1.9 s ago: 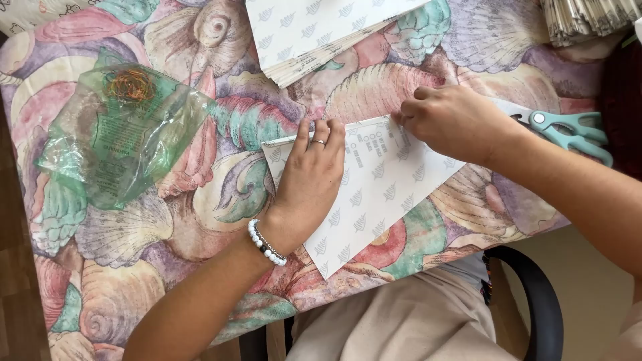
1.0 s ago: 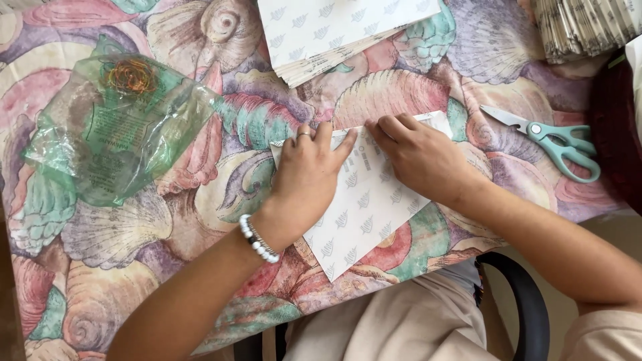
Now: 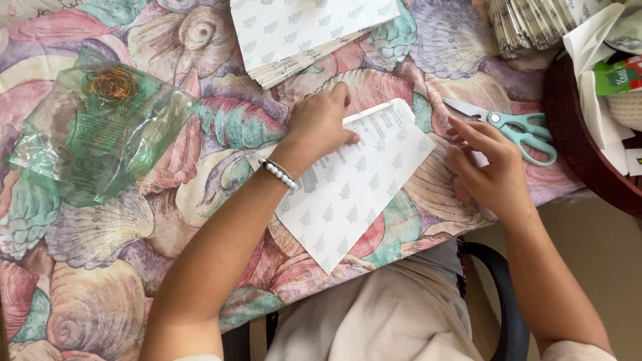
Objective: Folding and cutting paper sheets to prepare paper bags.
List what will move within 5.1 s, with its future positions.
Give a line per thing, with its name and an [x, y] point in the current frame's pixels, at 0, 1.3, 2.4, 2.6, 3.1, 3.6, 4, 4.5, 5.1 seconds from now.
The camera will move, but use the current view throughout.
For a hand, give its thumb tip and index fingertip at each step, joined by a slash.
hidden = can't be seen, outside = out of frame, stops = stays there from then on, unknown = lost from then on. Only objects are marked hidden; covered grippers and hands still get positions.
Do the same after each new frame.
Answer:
white leaf-printed paper sheet: [341, 180] [382, 173] [377, 175] [379, 176] [371, 177] [369, 177] [374, 176] [376, 178] [379, 173]
left hand: [360, 142]/[345, 110] [284, 169]/[269, 116] [297, 216]/[304, 211] [296, 218]/[301, 217] [300, 221]/[306, 218] [297, 220]/[304, 216] [301, 226]/[317, 212] [302, 216]/[309, 217] [301, 215]/[309, 222]
right hand: [452, 149]/[450, 119] [396, 136]/[370, 119] [325, 250]/[320, 224] [328, 249]/[324, 229] [344, 213]/[342, 210] [399, 202]/[384, 195] [402, 202]/[390, 194] [412, 201]/[400, 192] [334, 210]/[330, 199]

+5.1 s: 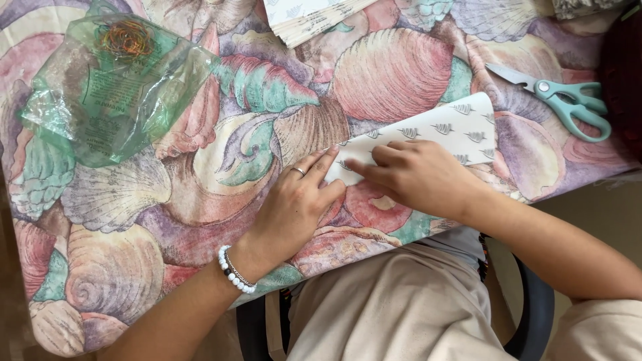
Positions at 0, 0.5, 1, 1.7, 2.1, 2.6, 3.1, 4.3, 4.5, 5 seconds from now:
left hand: [328, 183]/[337, 191] [337, 194]/[342, 185] [337, 194]/[341, 188] [326, 184]/[339, 172] [325, 184]/[342, 173] [307, 194]/[361, 176] [352, 180]/[364, 176] [353, 180]/[382, 175] [357, 184]/[383, 178] [348, 180]/[371, 173]
right hand: [364, 179]/[360, 167] [372, 185]/[374, 185] [367, 179]/[374, 182] [358, 172]/[348, 151] [346, 178]/[340, 144] [462, 115]/[467, 101] [446, 174]/[432, 163] [457, 169]/[453, 164] [458, 171]/[449, 164] [450, 169]/[452, 168]

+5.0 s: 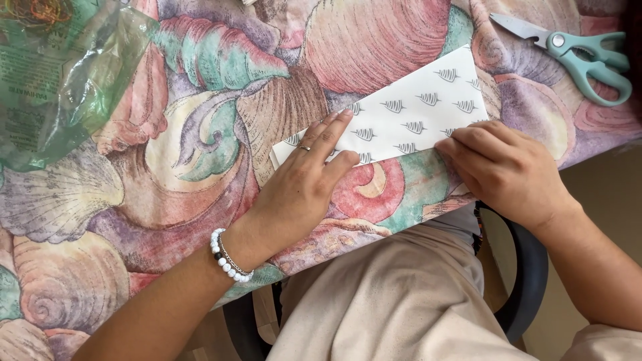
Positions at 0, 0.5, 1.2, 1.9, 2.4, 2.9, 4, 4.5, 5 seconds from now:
white leaf-printed paper sheet: [393, 117] [393, 118] [381, 124] [388, 118] [398, 118] [398, 119] [389, 133] outside outside
left hand: [327, 167]/[353, 159] [343, 164]/[351, 154] [350, 160]/[344, 113] [323, 169]/[380, 156] [321, 176]/[342, 139] [324, 179]/[333, 140] [338, 204]/[320, 142] [338, 168]/[335, 119] [330, 161]/[333, 118]
right hand: [444, 148]/[447, 147] [455, 141]/[438, 142] [390, 132]/[359, 100] [433, 148]/[424, 130] [452, 153]/[447, 138] [452, 66]/[451, 69] [380, 105]/[393, 92] outside outside

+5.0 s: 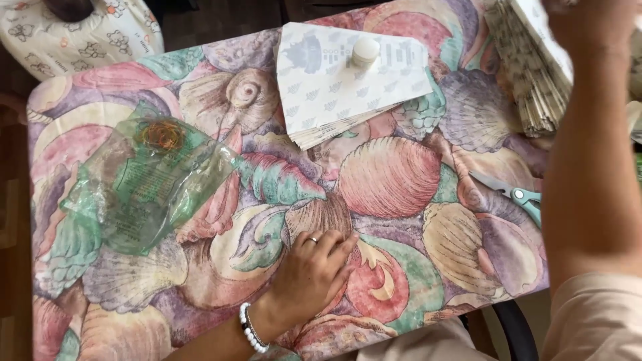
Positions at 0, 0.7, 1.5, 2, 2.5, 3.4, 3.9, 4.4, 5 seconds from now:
white leaf-printed paper sheet: [542, 35] [559, 50] stops
bunch of white printed paper sheets: [346, 74] [347, 69] [347, 71] [348, 71] [347, 74] [338, 91] [314, 131] [303, 157] [324, 165]
small white glue bottle: [365, 52] [365, 52] [365, 52] [365, 52] [365, 52] [365, 52] [361, 83] [366, 75] [366, 75]
left hand: [352, 268]/[357, 235] [307, 113]/[298, 108] [317, 131]/[312, 130] [309, 120]/[311, 121] [313, 124]/[310, 123] [268, 114]/[271, 111] [275, 137]/[271, 131] [266, 202]/[246, 181] [267, 206]/[239, 174]
right hand: [493, 18]/[498, 4] [346, 112]/[333, 106] [350, 105]/[343, 111] [336, 119]/[334, 117] [331, 115]/[333, 107] [340, 135]/[342, 134] [348, 73]/[339, 71] [371, 155]/[371, 95] [393, 157]/[402, 105]

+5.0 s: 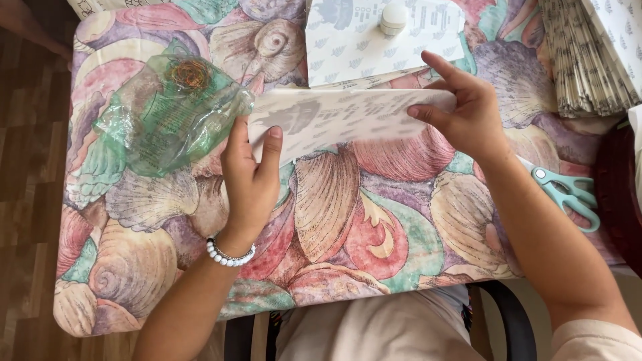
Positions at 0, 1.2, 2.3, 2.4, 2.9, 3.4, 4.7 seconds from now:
bunch of white printed paper sheets: [341, 118] [407, 205] [423, 212] [423, 212] [436, 203] [428, 205] [419, 205]
teal-handled scissors: [541, 175] [541, 171] [545, 159] [545, 159] [543, 175] [544, 182] [469, 197]
left hand: [277, 129]/[255, 97] [360, 161]/[351, 169] [396, 154]/[378, 98] [408, 164]/[404, 113] [399, 142]/[398, 142] [402, 141]/[404, 143] [423, 166]/[417, 162]
right hand: [410, 111]/[426, 55] [555, 194]/[544, 170] [455, 181]/[461, 164] [457, 179]/[461, 158] [570, 194]/[552, 170] [569, 227]/[571, 188] [505, 239]/[476, 206]

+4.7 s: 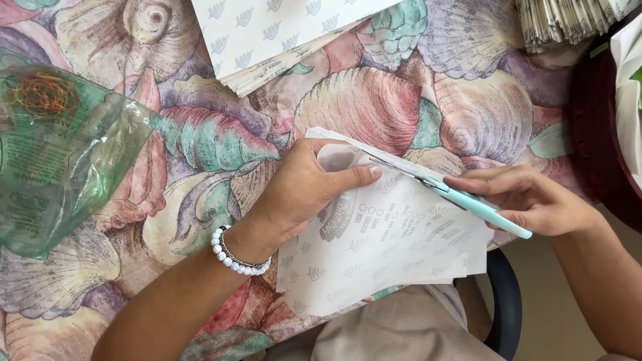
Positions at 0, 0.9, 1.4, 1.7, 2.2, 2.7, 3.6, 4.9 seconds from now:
teal-handled scissors: [441, 188] [434, 185] [433, 186] [432, 187] [443, 185] [452, 191] [454, 199] [457, 200]
left hand: [382, 174]/[374, 168] [380, 171]/[377, 158] [381, 172]/[380, 158] [382, 172]/[380, 162] [383, 175]/[377, 166] [389, 184]/[387, 182] [394, 185]/[387, 187] [394, 187]/[379, 194]
right hand: [486, 226]/[449, 188] [480, 214]/[444, 186] [479, 215]/[448, 188] [479, 213]/[447, 187] [491, 226]/[459, 188] [495, 241]/[460, 193] [509, 233]/[469, 200] [508, 233]/[472, 203]

